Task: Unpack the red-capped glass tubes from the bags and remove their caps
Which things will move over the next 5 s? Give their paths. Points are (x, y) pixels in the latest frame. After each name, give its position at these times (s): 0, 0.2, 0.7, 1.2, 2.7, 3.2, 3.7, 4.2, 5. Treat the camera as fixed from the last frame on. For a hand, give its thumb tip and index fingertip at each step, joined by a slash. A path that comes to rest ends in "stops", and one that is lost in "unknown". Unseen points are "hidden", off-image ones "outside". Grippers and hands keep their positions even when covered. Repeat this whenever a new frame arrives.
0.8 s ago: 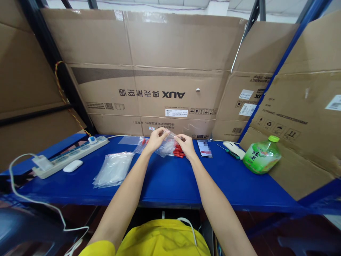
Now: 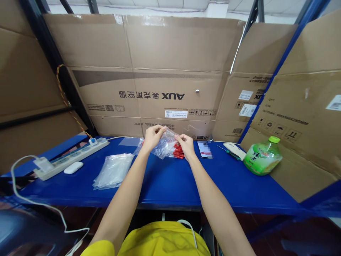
clear zip bag: (165, 144) (146, 140) (115, 169) stops
clear zip bag: (139, 146) (139, 146) (139, 146) (143, 149) (165, 147) (164, 147) (162, 150) (166, 148) (167, 142)
bunch of red-capped glass tubes: (141, 144) (141, 144) (141, 144) hidden (168, 147) (167, 149) (165, 150) (168, 146) (169, 142)
left hand: (167, 128)/(166, 132) (142, 123)/(143, 128) (115, 144)/(108, 140) (154, 143)/(151, 142) (172, 140)/(168, 141) (170, 140)/(167, 145) (167, 144)/(164, 146) (166, 138)/(164, 141) (167, 144)/(166, 143)
right hand: (175, 136)/(178, 141) (182, 132)/(178, 141) (177, 135)/(173, 145) (174, 138)/(171, 147) (170, 142)/(171, 143) (170, 142)/(173, 144) (168, 144)/(172, 145) (172, 140)/(178, 140) (174, 140)/(172, 138)

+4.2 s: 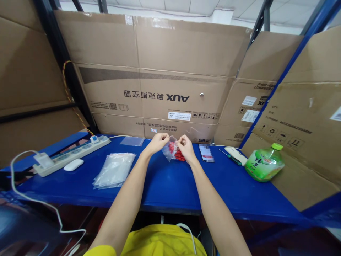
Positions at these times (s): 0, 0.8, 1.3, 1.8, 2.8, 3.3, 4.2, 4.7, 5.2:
clear zip bag: (169, 149) (170, 143) (169, 144) (170, 145) (169, 143) (166, 139) (156, 134) (166, 135) (167, 139)
bunch of red-capped glass tubes: (171, 148) (172, 143) (170, 143) (173, 144) (173, 143) (175, 142) (176, 145) hidden hidden
left hand: (169, 139)/(166, 143) (169, 145)/(167, 144) (165, 146)/(168, 144) (168, 146)/(169, 144) (167, 146)/(166, 143) (165, 144)/(162, 140) (160, 136)/(156, 137) (169, 136)/(166, 129) (171, 137)/(168, 133)
right hand: (175, 142)/(181, 142) (177, 142)/(174, 140) (171, 147)/(170, 140) (173, 144)/(171, 140) (174, 144)/(172, 142) (177, 142)/(177, 139) (182, 142)/(178, 140) (181, 140)/(180, 135) (185, 138)/(185, 135)

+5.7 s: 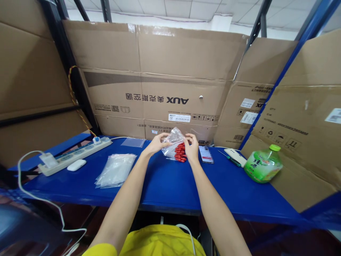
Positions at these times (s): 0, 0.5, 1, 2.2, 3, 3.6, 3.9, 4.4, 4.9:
clear zip bag: (173, 142) (168, 150) stops
left hand: (173, 145)/(172, 136) (169, 135)/(168, 137) (173, 139)/(172, 141) stops
right hand: (184, 138)/(185, 136) (178, 143)/(178, 137) (176, 142)/(175, 143) (173, 143)/(173, 145) (175, 141)/(175, 143) stops

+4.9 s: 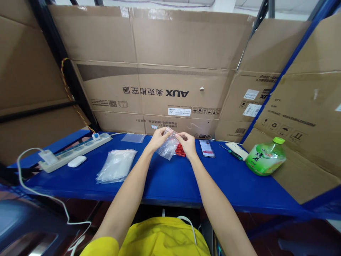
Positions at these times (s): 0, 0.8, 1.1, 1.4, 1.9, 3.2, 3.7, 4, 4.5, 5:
clear zip bag: (168, 145) (168, 144) (168, 142) (146, 148) (118, 164) stops
left hand: (174, 132)/(173, 135) (172, 130)/(171, 134) (169, 125)/(170, 134) (142, 127)/(144, 136) (115, 145)/(112, 142) (174, 138)/(177, 133) (176, 139)/(178, 133) (178, 141)/(180, 141) (179, 144)/(180, 145) (179, 146)/(179, 149)
right hand: (176, 135)/(176, 136) (177, 134)/(176, 135) (177, 133)/(177, 137) (171, 134)/(168, 139) (183, 130)/(178, 136) (188, 139)/(186, 133) (189, 136)/(186, 131) (182, 140)/(181, 137) (180, 145)/(178, 142) (182, 146)/(179, 146)

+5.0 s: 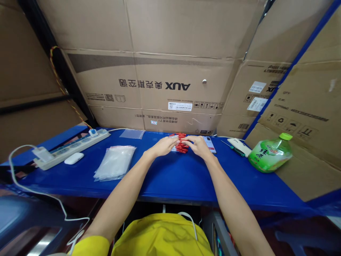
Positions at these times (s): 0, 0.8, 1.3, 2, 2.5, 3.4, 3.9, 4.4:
red-capped glass tube: hidden (184, 138) (189, 133) (181, 134) hidden hidden hidden hidden
left hand: (180, 142)/(180, 146) (184, 140)/(183, 145) (180, 138)/(177, 144) (179, 132)/(179, 132) (181, 142)/(180, 144) (181, 140)/(184, 141) (182, 142)/(185, 144) (182, 138)/(180, 146)
right hand: (183, 142)/(180, 142) (189, 137)/(187, 139) (200, 129)/(197, 131) (186, 137)/(184, 136) (183, 142)/(181, 141) stops

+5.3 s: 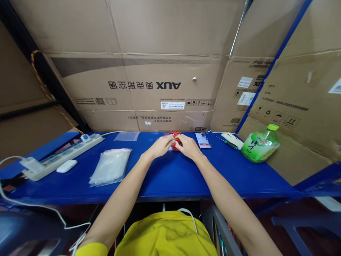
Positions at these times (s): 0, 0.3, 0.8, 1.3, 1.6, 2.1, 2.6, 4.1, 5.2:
small handful of red-capped glass tubes: hidden hidden hidden hidden hidden hidden hidden (175, 131) (158, 132)
left hand: (175, 141)/(175, 145) (175, 142)/(174, 147) (176, 142)/(174, 147) (175, 142)/(174, 145) (175, 143)/(172, 148) (176, 142)/(175, 147) (175, 143)/(173, 144) (173, 131)/(177, 129) (158, 124)/(156, 133)
right hand: (176, 142)/(174, 141) (176, 143)/(176, 143) (176, 142)/(176, 143) (176, 143)/(176, 143) (175, 143)/(176, 143) (176, 142)/(175, 142) (175, 142)/(175, 142) (174, 136)/(171, 144) (191, 141)/(190, 141)

